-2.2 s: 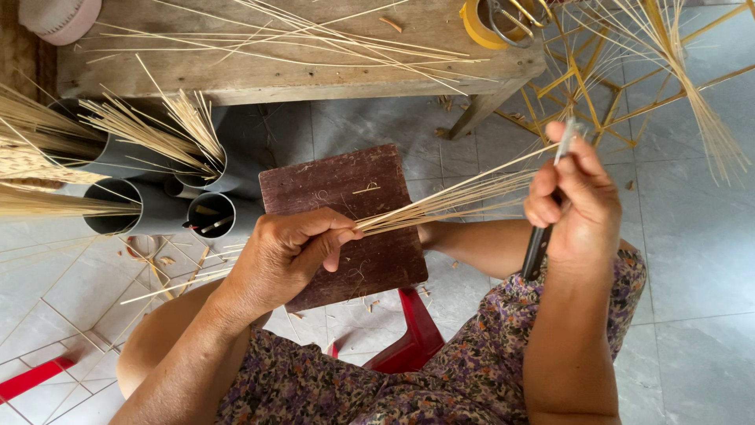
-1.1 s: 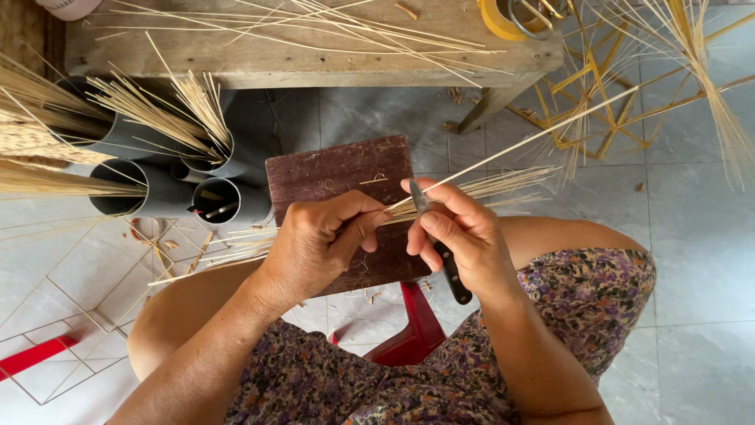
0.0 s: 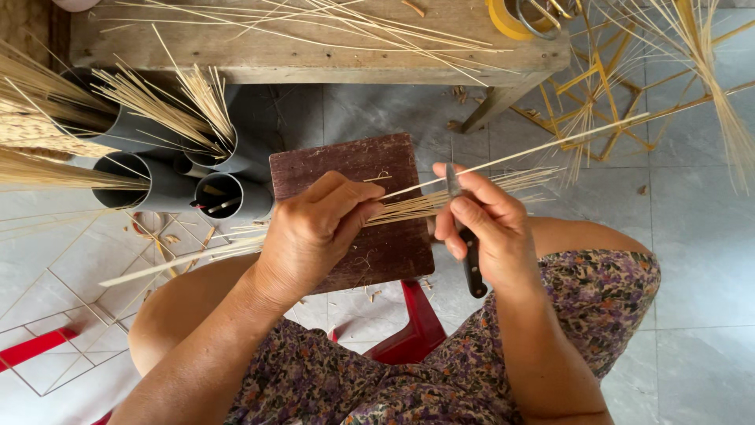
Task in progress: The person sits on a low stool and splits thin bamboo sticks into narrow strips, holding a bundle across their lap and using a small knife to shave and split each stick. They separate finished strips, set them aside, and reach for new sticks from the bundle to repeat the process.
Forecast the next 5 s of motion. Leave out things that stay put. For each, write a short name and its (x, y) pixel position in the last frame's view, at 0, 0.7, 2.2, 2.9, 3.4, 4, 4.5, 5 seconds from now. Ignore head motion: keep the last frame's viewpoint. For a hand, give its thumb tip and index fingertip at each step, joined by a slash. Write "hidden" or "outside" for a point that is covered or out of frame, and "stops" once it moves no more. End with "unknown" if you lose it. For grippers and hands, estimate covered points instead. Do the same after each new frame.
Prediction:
small black-handled knife: (464, 230) (458, 237) (482, 226) (431, 287) (445, 252) (532, 216) (525, 216) (419, 266)
long thin bamboo strip: (380, 198) (397, 206) (487, 171) (377, 132) (478, 184) (447, 195) (322, 165) (228, 291)
left hand: (376, 206)/(376, 191) (381, 219)/(387, 214) (434, 238)/(431, 219) (383, 166)/(394, 149) (407, 226)/(415, 215) (297, 235)/(310, 227) (165, 180)/(171, 177) (367, 255)/(376, 207)
right hand: (456, 201)/(439, 169) (454, 207)/(435, 179) (501, 189)/(490, 154) (423, 258)/(393, 244) (438, 221)/(419, 194) (553, 178)/(542, 148) (545, 189)/(539, 153) (412, 250)/(392, 223)

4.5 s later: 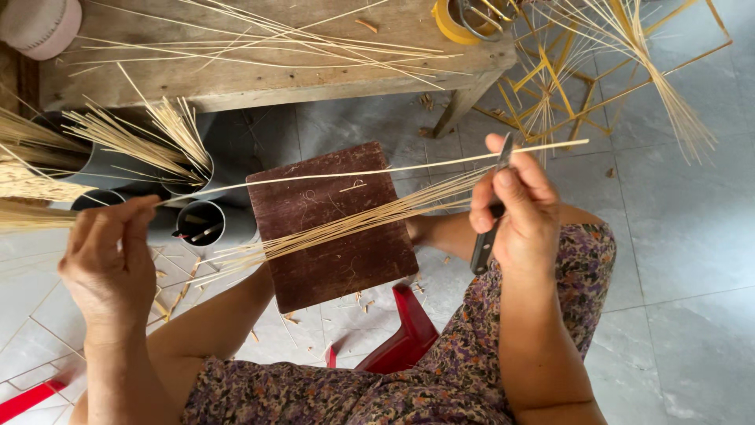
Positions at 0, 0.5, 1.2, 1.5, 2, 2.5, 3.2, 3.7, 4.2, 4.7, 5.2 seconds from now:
small black-handled knife: (493, 204) (400, 264) (421, 259) (458, 233) (431, 248) (436, 248) (421, 253) (417, 257) (443, 239) (472, 226) (503, 215)
long thin bamboo strip: (295, 178) (213, 310) (274, 278) (276, 264) (290, 260) (290, 259) (341, 222) (375, 226) (352, 242) (335, 248) (315, 252)
left hand: (144, 211)/(149, 207) (347, 258)/(349, 211) (375, 238)/(385, 215) (357, 240)/(364, 222) (353, 247)/(358, 237) (347, 237)/(350, 230) (342, 229)/(336, 218) (351, 247)/(354, 238) (340, 255)/(342, 246) (319, 261)/(322, 252) (299, 264)/(304, 253)
right hand: (507, 176)/(498, 144) (390, 249)/(369, 226) (419, 236)/(401, 199) (465, 203)/(449, 167) (426, 219)/(405, 197) (438, 219)/(420, 183) (411, 223)/(394, 188) (406, 234)/(390, 208) (438, 211)/(424, 189) (474, 195)/(461, 168) (510, 180)/(498, 156)

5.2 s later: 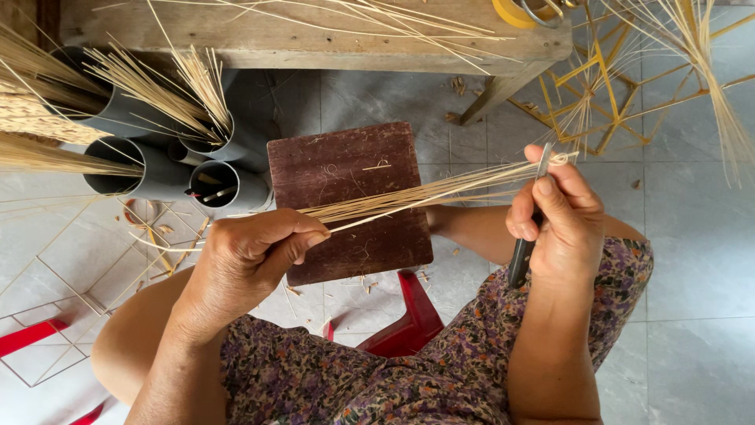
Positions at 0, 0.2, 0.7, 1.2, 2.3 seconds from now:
small black-handled knife: (532, 216) (537, 214) (604, 211) (423, 257) (521, 220)
long thin bamboo strip: (334, 230) (335, 232) (317, 186) (423, 199) (348, 229)
left hand: (317, 241)/(323, 230) (319, 241)/(324, 230) (287, 215)/(291, 212) (367, 229)/(370, 220) (330, 240)/(336, 232)
right hand: (547, 181)/(537, 153) (556, 177)/(547, 150) (642, 162)/(637, 130) (411, 232)/(398, 193) (537, 186)/(525, 161)

